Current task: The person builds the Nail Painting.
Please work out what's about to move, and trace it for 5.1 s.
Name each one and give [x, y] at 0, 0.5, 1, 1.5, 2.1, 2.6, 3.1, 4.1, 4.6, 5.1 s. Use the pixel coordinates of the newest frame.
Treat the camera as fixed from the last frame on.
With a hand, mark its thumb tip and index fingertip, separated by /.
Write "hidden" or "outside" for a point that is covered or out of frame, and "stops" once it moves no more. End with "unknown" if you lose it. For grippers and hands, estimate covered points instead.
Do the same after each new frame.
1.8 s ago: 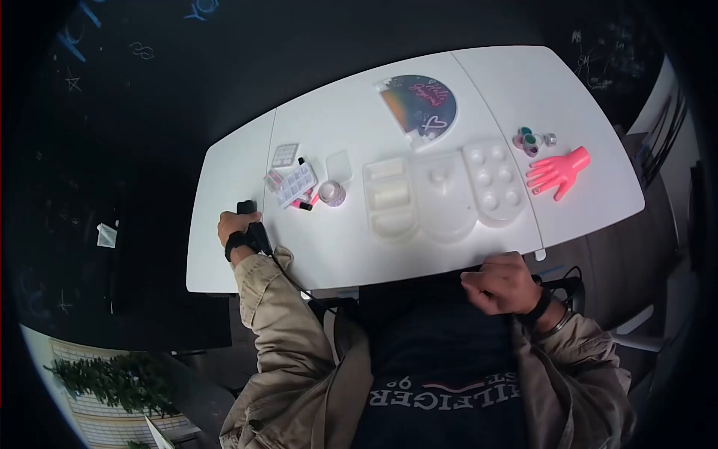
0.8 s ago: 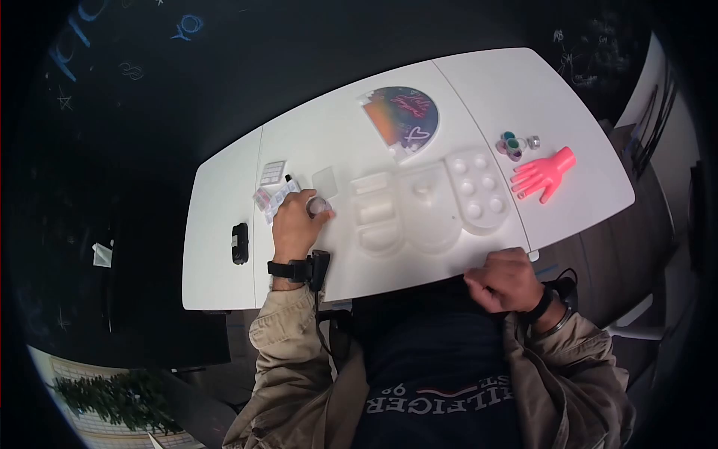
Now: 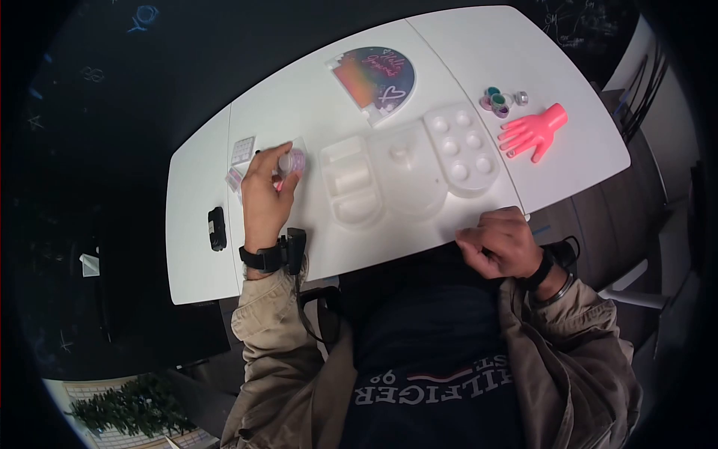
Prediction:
small round pale pink roll: [292, 164] [351, 177] [351, 177] [355, 178] [354, 183] [348, 190] stops
left hand: [296, 175]/[292, 147] [353, 192]/[358, 159] [357, 193]/[357, 162] [355, 191]/[359, 164] [349, 187]/[350, 172] [326, 175]/[323, 151] [338, 192]/[341, 169] [338, 188]/[333, 173] [360, 220]/[349, 209] [334, 176]/[324, 178]

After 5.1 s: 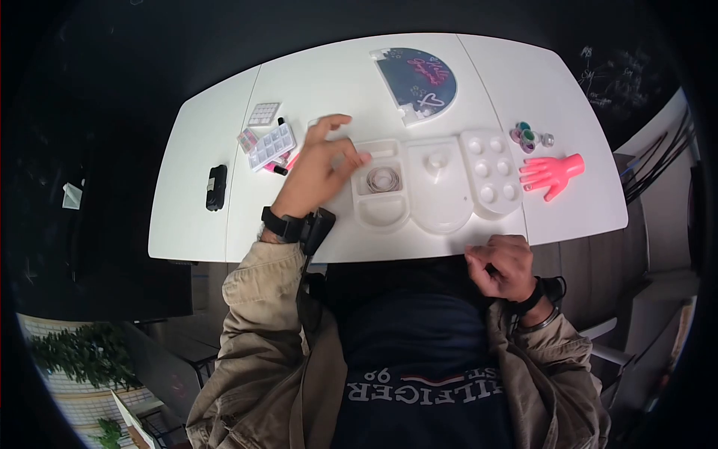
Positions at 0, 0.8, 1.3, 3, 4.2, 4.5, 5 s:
clear square plastic lid: [322, 134] [321, 139] [328, 141] [378, 178] [366, 161] [368, 160] [372, 159]
left hand: [365, 163]/[354, 162] [339, 161]/[319, 166] [330, 155]/[317, 126] [372, 199]/[388, 161] [349, 180]/[366, 145] [347, 180]/[367, 137] [347, 179]/[376, 143]
right hand: [471, 253]/[471, 252] [473, 253]/[471, 252] [474, 252]/[473, 250] [473, 252]/[473, 250] [510, 205]/[513, 192] [581, 135]/[589, 127] [565, 157]/[577, 147]

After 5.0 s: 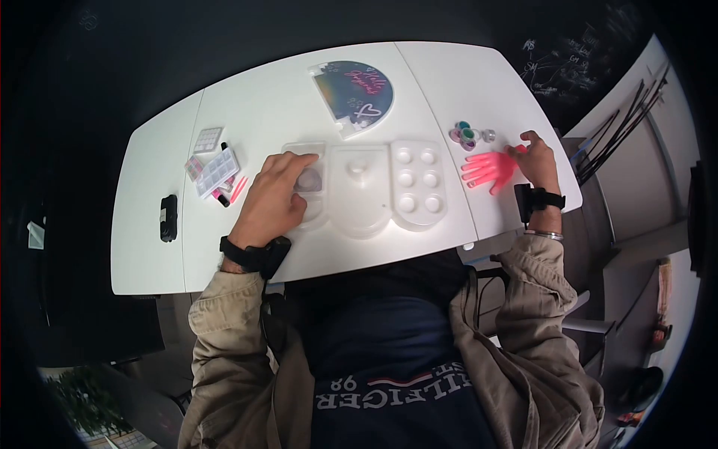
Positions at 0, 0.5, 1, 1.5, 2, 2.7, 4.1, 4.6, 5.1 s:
clear square plastic lid: [311, 176] [310, 177] [287, 131] stops
white compartment tray base: [359, 189] [359, 189] [359, 189] [359, 189] [359, 189] [359, 189] [359, 189] [339, 182] [324, 184]
pink practice hand: [494, 167] [525, 136] [413, 187] [373, 219] [365, 160] [356, 169] [357, 175] [330, 171] [308, 168]
left hand: [289, 198]/[314, 160] [289, 196]/[310, 166] [364, 216]/[369, 179] [334, 200]/[344, 189] [341, 182]/[337, 153] [331, 186]/[339, 161] [334, 191]/[342, 162] [300, 175]/[310, 157] [277, 160]/[275, 155]
right hand: [508, 149]/[520, 138] [528, 128]/[534, 106] [432, 211]/[434, 186] [402, 201]/[397, 175] [385, 186]/[388, 141] [379, 191]/[370, 157] [376, 197]/[372, 163] [374, 204]/[373, 173] [382, 233]/[379, 199]

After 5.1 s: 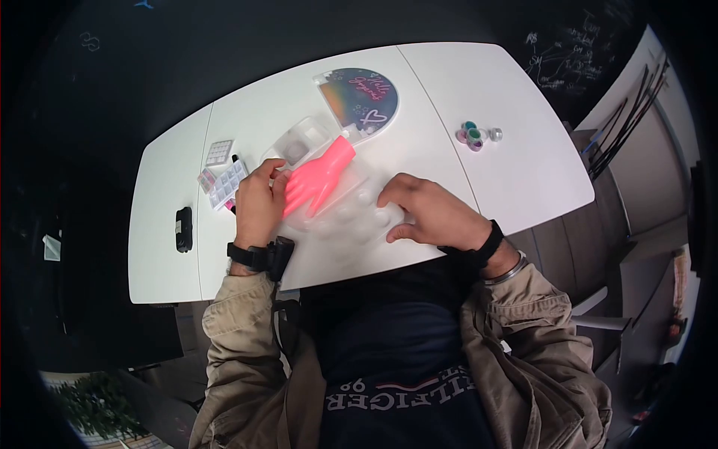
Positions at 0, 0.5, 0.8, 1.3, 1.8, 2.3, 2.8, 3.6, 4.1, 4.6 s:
white compartment tray base: [325, 193] [319, 184] [349, 123] [317, 177] [304, 189] [309, 187] [312, 193] [318, 199] stops
pink practice hand: [315, 177] [307, 161] [340, 99] [308, 156] [295, 165] [299, 167] [306, 177] [306, 187] stops
holographic semicircular panel: [360, 101] [360, 101] [360, 101] [360, 101] [360, 101] [360, 101] [360, 101] [361, 96] [374, 107] [323, 82]
left hand: [285, 171]/[283, 166] [287, 164]/[270, 150] [267, 150]/[250, 138] [277, 154]/[259, 138] [302, 175]/[281, 151] [305, 184]/[288, 155] [315, 196]/[299, 166] [279, 165]/[271, 153] [268, 166]/[260, 150] [249, 159]/[236, 125]
right hand: [389, 238]/[385, 205] [396, 208]/[385, 200] [427, 167]/[418, 157] [399, 205]/[392, 199] [382, 212]/[375, 203] [390, 216]/[397, 202] [463, 162]/[466, 160] [348, 140]/[361, 118] [402, 142]/[395, 127] [429, 149]/[410, 118]

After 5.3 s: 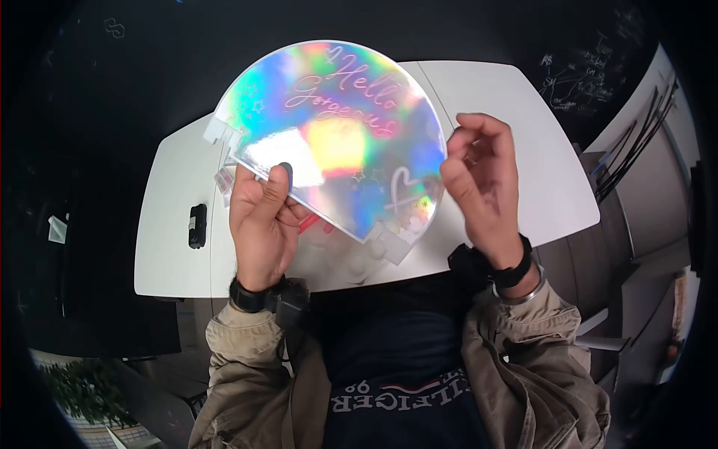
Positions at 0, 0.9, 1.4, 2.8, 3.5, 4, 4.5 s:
white compartment tray base: [350, 254] [351, 208] [356, 212] [374, 199] [379, 190] [393, 192] [393, 192]
pink practice hand: [306, 222] [343, 186] [345, 188] [371, 188] [380, 181] [393, 179] [393, 179]
holographic semicircular panel: [334, 140] [398, 141] [374, 147] [377, 131] stops
small gem sticker sheet: hidden [488, 182] [488, 182] hidden [476, 182] [473, 165] [401, 232]
left hand: [271, 167]/[280, 139] [355, 207]/[335, 168] [354, 209]/[343, 169] [373, 228]/[361, 172] [394, 227]/[368, 172] [382, 214]/[378, 179] [396, 243]/[399, 218]
right hand: [428, 179]/[449, 130] [423, 148]/[422, 132] [389, 177]/[389, 161] [482, 151]/[488, 138] [480, 188]/[482, 182] [476, 177]/[477, 161] [412, 241]/[411, 229]

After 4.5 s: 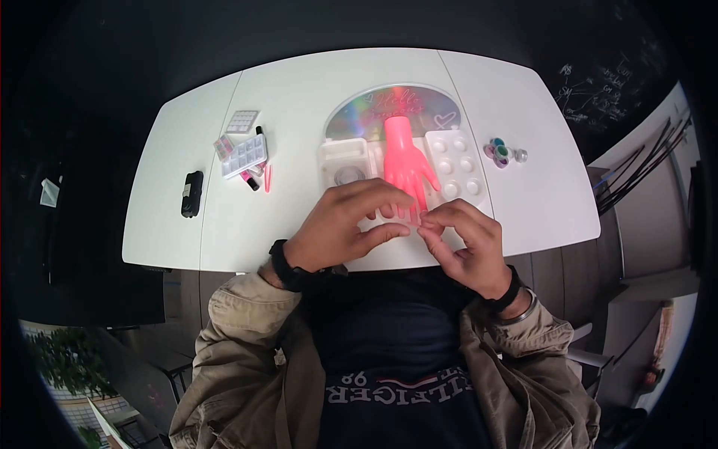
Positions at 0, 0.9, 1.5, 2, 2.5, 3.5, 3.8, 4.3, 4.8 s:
clear square plastic lid: [346, 173] [348, 174] [290, 162] [297, 165] hidden hidden hidden [294, 160] [304, 153]
small gem sticker sheet: [414, 221] [420, 211] [421, 212] [417, 224] [356, 170] [343, 176] stops
left hand: [406, 231]/[414, 205] [342, 192]/[343, 151] [291, 172]/[279, 146] [392, 219]/[399, 204] [342, 170]/[343, 164] [322, 164]/[323, 158] [316, 159]/[316, 152] [296, 174]/[283, 148] [303, 174]/[296, 135]
right hand: [423, 231]/[424, 219] [427, 219]/[431, 201] [431, 222]/[430, 218] [428, 241]/[425, 235] stops

